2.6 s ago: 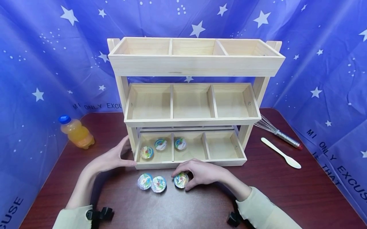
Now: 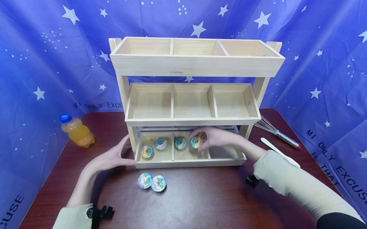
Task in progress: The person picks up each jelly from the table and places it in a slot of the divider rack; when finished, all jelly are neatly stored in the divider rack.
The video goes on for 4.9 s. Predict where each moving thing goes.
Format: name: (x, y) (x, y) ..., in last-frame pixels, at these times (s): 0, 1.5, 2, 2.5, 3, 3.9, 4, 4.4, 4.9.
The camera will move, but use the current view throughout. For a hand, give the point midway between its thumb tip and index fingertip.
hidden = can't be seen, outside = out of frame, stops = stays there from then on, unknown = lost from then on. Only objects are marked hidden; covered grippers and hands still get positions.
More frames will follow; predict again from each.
right hand: (197, 146) (196, 148) (196, 147) (194, 141) (189, 140) (174, 149) (172, 153) (164, 164) (159, 176)

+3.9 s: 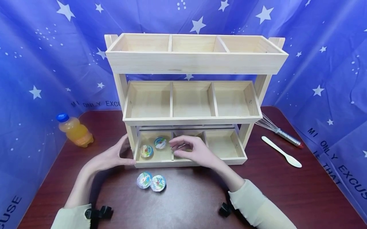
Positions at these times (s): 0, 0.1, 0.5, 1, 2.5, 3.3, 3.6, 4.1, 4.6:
pale jelly cup with colorful lid: (158, 183) (158, 183) (158, 183) (158, 183) (159, 183) (161, 183) (164, 184) (176, 178) (191, 165)
right hand: (174, 149) (171, 152) (163, 164) (158, 176) (157, 186) (159, 186) (161, 187) (174, 182) (189, 168)

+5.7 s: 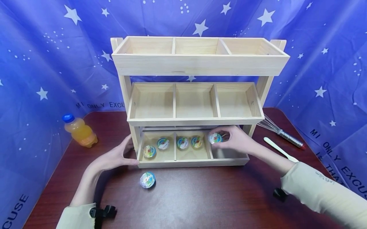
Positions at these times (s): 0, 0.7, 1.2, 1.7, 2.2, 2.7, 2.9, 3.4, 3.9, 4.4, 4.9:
right hand: (213, 142) (216, 141) (216, 143) (213, 144) (216, 141) (216, 140) (212, 141) (190, 144) (168, 147) (150, 168) (147, 179)

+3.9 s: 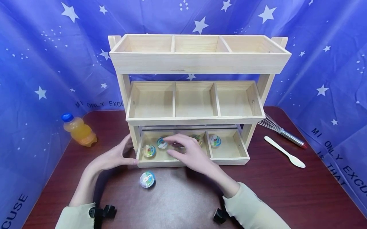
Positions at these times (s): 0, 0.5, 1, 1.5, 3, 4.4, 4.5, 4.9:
pale jelly cup with colorful lid: (147, 179) (147, 179) (147, 179) (147, 180) (148, 182) (178, 180) (180, 179) (191, 171)
right hand: (167, 147) (150, 168) (147, 179) (146, 181) (147, 183) (177, 183) (179, 182) (191, 173)

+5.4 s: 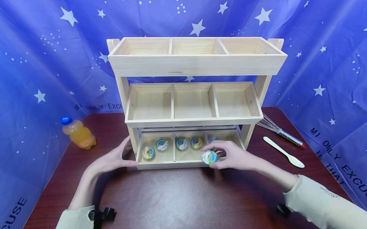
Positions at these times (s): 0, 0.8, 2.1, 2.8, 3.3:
pale jelly cup with colorful lid: (210, 157) (228, 144) (228, 147) stops
right hand: (208, 159) (226, 146) (227, 151) stops

